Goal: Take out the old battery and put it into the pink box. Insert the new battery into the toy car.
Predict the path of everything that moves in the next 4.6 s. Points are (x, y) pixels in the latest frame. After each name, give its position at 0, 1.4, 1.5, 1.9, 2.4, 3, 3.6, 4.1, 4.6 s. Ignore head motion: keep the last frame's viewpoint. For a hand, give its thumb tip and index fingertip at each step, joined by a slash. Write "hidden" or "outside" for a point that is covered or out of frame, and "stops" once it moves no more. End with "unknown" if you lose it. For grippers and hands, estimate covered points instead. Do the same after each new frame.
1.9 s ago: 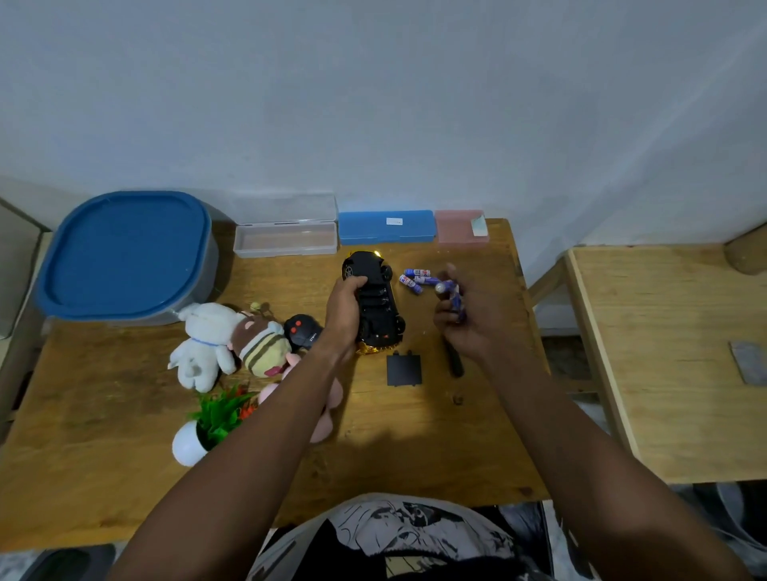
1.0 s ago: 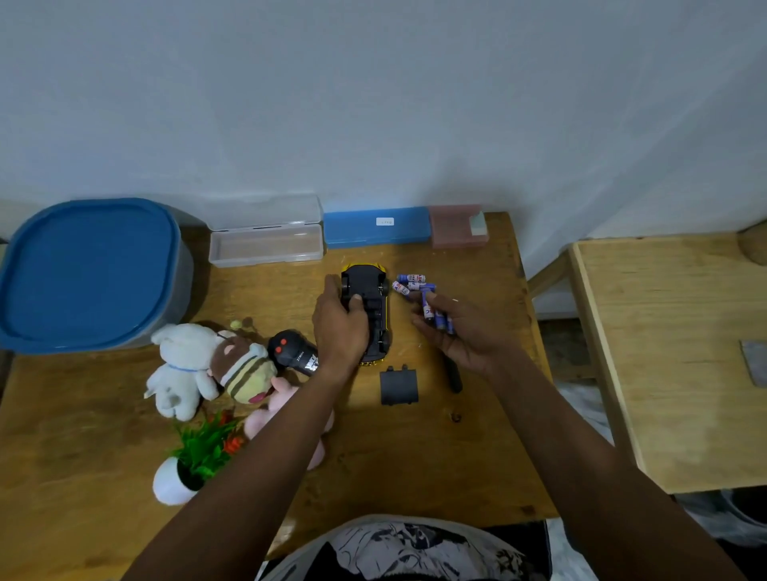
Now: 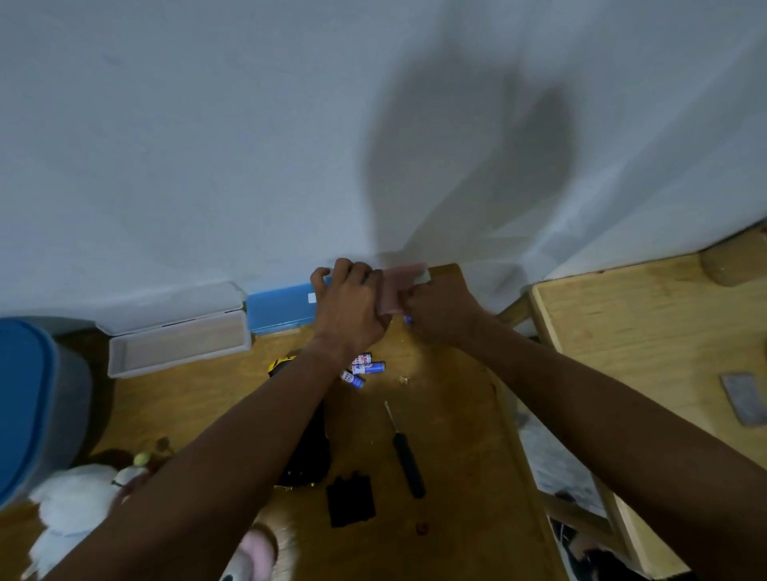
bunch of blue and white batteries: (407, 319) (394, 298) (391, 292) stops
blue and white AA battery: (352, 380) (352, 380) (352, 380) (352, 380) (352, 380) (345, 369) (360, 371) (343, 394) (290, 450)
left hand: (384, 311)/(375, 283) (403, 312)/(382, 270) (402, 310)/(382, 273) (391, 314)/(379, 294) (386, 309)/(377, 299) (291, 398)/(258, 372) (281, 428)/(291, 417) (263, 417)/(282, 412) (248, 427)/(283, 401)
right hand: (424, 324)/(425, 324) (412, 291)/(418, 285) (422, 287)/(433, 275) (420, 305)/(415, 296) (419, 308)/(414, 302) (334, 379)/(340, 370) (344, 378)/(347, 375) (344, 400)/(343, 390) (299, 470)/(288, 456)

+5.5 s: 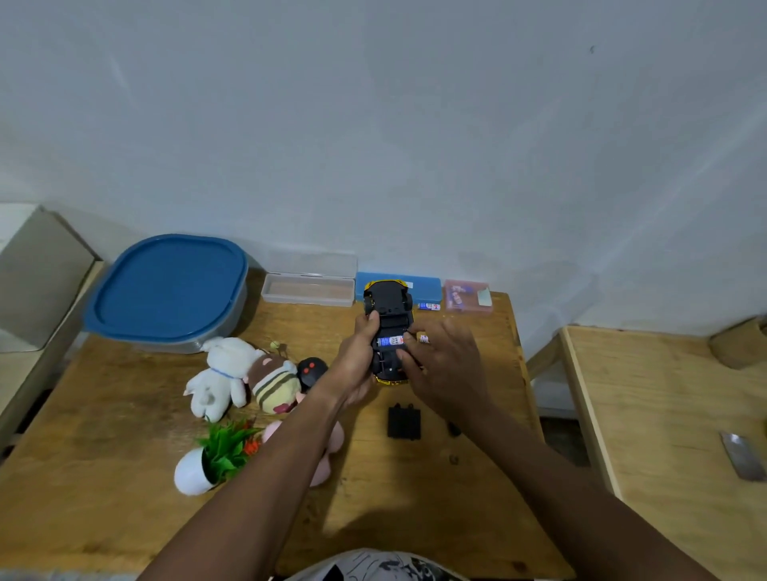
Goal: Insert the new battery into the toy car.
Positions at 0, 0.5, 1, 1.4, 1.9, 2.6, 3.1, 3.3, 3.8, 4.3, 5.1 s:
black and yellow toy car: (389, 331) (386, 342) (384, 341) (391, 335) (396, 339) (396, 337) (382, 333) (384, 333) (383, 338) (387, 349) (390, 350)
blue and white AA battery: (391, 341) (385, 351) (383, 351) (388, 346) (393, 351) (396, 347) (383, 343) (385, 342) (383, 348) (387, 359) (391, 359)
blue and white AA battery: (421, 338) (431, 341) (429, 323) (393, 332) (396, 341) (394, 339) (381, 338) (384, 337) (383, 342) (387, 349) (391, 348)
blue and white AA battery: (428, 307) (428, 307) (428, 307) (428, 307) (428, 307) (428, 307) (428, 307) (423, 296) (418, 317) (392, 335) (388, 342)
left hand: (375, 316)/(390, 317) (373, 323)/(386, 329) (370, 321)/(387, 330) (378, 317)/(397, 321) (384, 325)/(392, 330) (380, 324)/(389, 325) (368, 314)/(387, 323) (369, 313)/(383, 320) (365, 314)/(391, 325) (367, 328)/(398, 335) (368, 327)/(400, 334)
right hand: (404, 346)/(411, 341) (435, 338)/(433, 331) (433, 312)/(430, 306) (399, 333)/(393, 322) (391, 337)/(390, 332) (396, 321)/(415, 324) (423, 305)/(428, 302) (421, 300)/(431, 306) (424, 327)/(421, 321) (404, 339)/(401, 330) (401, 340)/(399, 334)

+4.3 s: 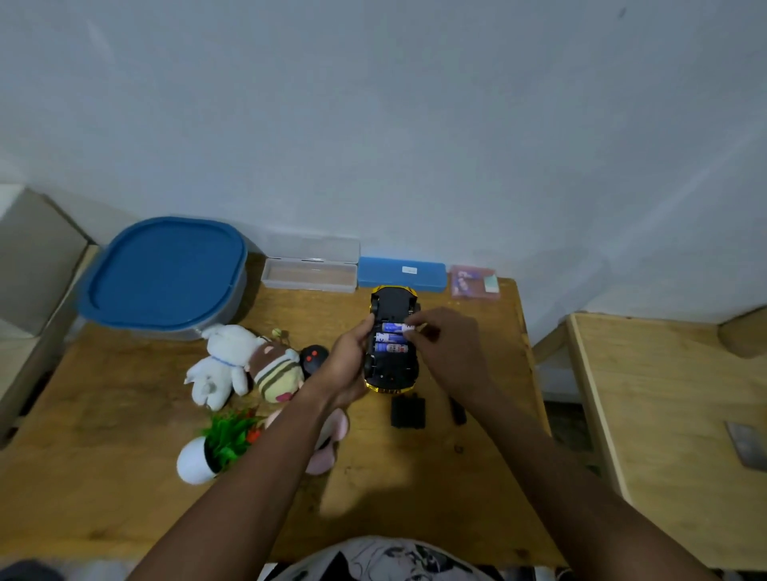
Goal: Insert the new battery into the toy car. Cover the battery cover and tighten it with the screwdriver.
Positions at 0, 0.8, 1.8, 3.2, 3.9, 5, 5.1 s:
black and yellow toy car: (392, 339) (395, 341) (393, 337) (376, 357) (385, 348) (392, 346) (393, 347)
blue and white AA battery: (391, 349) (395, 351) (392, 348) (376, 367) hidden hidden hidden
blue and white AA battery: (391, 338) (395, 340) (395, 338) (376, 357) hidden hidden hidden
blue and white AA battery: (398, 327) (396, 330) (398, 328) (376, 347) hidden hidden hidden
black battery cover: (409, 412) (409, 412) (409, 412) (428, 343) (385, 345) (392, 346) (393, 348)
left hand: (372, 318)/(403, 324) (372, 317)/(405, 324) (380, 318)/(391, 315) (357, 332)/(388, 343) (366, 320)/(394, 331) (381, 327)/(390, 332) (382, 330)/(389, 336)
right hand: (409, 329)/(406, 320) (407, 331)/(404, 325) (407, 324)/(431, 314) (442, 343)/(439, 334) (400, 335)/(391, 330) (398, 334)/(401, 319) (400, 336)/(421, 306)

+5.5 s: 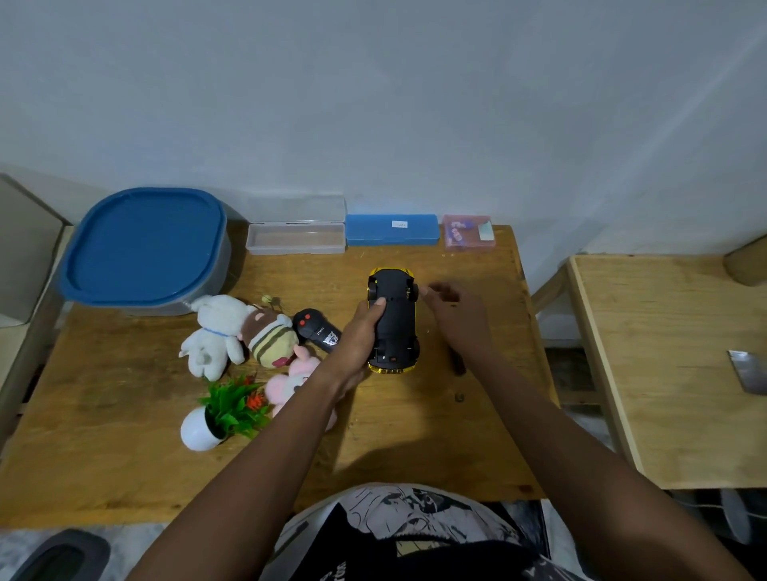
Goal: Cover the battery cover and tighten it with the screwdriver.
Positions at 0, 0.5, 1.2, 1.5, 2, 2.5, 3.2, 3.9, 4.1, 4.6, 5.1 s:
black and yellow toy car: (393, 320) (397, 337) (393, 333) (396, 329) (393, 318) (395, 318) (394, 319) stops
black battery cover: (394, 319) (399, 334) (395, 330) (397, 325) (394, 315) (395, 315) (394, 316) (396, 324) (394, 322) stops
small metal screw: hidden (459, 295) (424, 302) (407, 305) (401, 294) (400, 293) (401, 294) (401, 299) (401, 301) (389, 328) (394, 315)
left hand: (383, 299)/(389, 301) (389, 317)/(396, 319) (386, 312)/(393, 319) (387, 310)/(395, 315) (383, 298)/(388, 299) (381, 296)/(391, 296) (380, 299)/(390, 296) (384, 306)/(395, 305) (380, 307)/(400, 308) (375, 303)/(393, 307) (377, 303)/(393, 306)
right hand: (421, 288)/(428, 284) (434, 327)/(431, 325) (431, 321)/(431, 323) (408, 305)/(407, 306) (400, 292)/(401, 292) (404, 292)/(402, 288) (405, 292)/(402, 288) (406, 298)/(403, 292) (407, 303)/(403, 300) (390, 331)/(390, 319) (397, 315)/(396, 312)

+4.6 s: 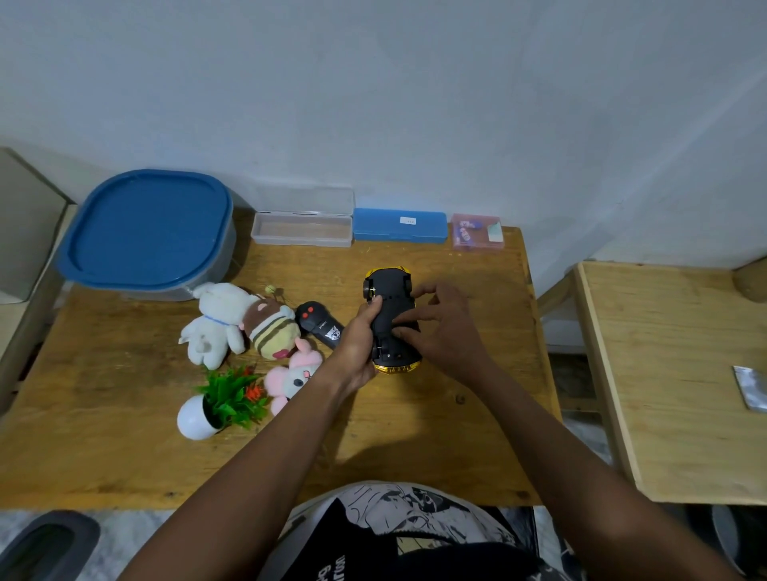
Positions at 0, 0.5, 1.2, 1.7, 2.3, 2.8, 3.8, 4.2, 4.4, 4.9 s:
black and yellow toy car: (392, 320) (395, 321) (398, 320) (396, 303) (393, 303) (393, 303) (398, 295) stops
black battery cover: (393, 316) (394, 319) (399, 318) (397, 301) (393, 301) (394, 300) (398, 292) stops
small metal screw: (393, 326) (399, 313) (402, 297) (401, 278) (398, 280) (401, 277) (405, 268) (406, 268) (405, 269) (399, 272)
left hand: (380, 299)/(398, 304) (382, 300)/(397, 303) (386, 299)/(394, 299) (384, 283)/(392, 282) (380, 280)/(388, 281) (381, 282)/(388, 277) (387, 276)/(398, 272) (385, 272)/(395, 268) stops
right hand: (394, 329)/(395, 317) (403, 313)/(402, 310) (406, 298)/(402, 293) (405, 281)/(400, 266) (401, 278)/(401, 273) (405, 275)/(402, 272) (410, 269)/(408, 267) (410, 269)/(409, 272) (412, 272)/(407, 268) (409, 275)/(399, 266)

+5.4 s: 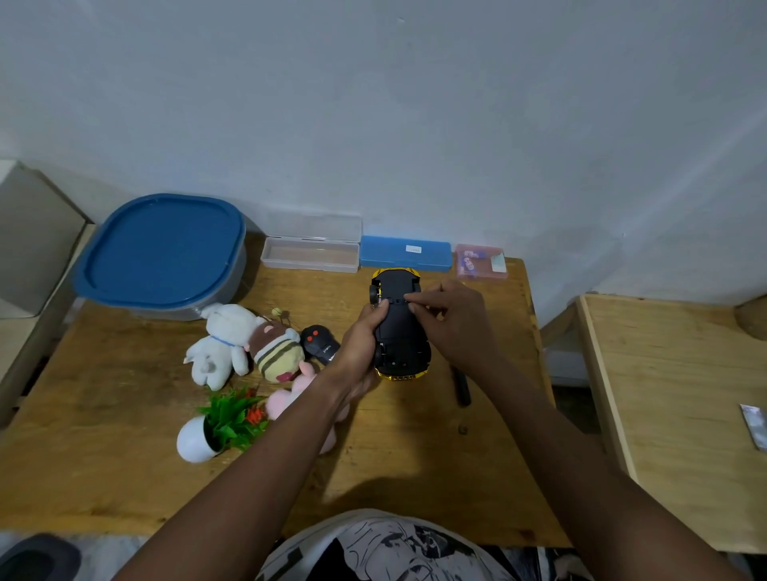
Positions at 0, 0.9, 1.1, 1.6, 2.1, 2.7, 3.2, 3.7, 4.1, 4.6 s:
black and yellow toy car: (399, 323) (403, 334) (403, 336) (403, 336) (403, 339) (404, 343) (384, 314) stops
black battery cover: (400, 321) (403, 332) (403, 333) (403, 333) (405, 337) (407, 341) (387, 311) stops
black-handled screwdriver: (460, 385) (460, 385) (460, 385) (460, 385) (460, 385) (462, 334) (430, 306) stops
small metal screw: (406, 300) (408, 313) (407, 314) (408, 314) (407, 317) (410, 321) (390, 292) stops
left hand: (388, 302)/(399, 301) (391, 314)/(400, 312) (391, 316)/(400, 314) (391, 316)/(401, 315) (392, 320)/(403, 318) (406, 328)/(406, 326) (391, 295)/(385, 291) (386, 298)/(383, 295) (388, 297)/(384, 293) (387, 296)/(379, 283)
right hand: (414, 305)/(406, 294) (414, 316)/(410, 307) (413, 319)/(409, 310) (414, 318)/(412, 305) (448, 315)/(448, 303) (459, 335)/(450, 330) (419, 303)/(410, 292) stops

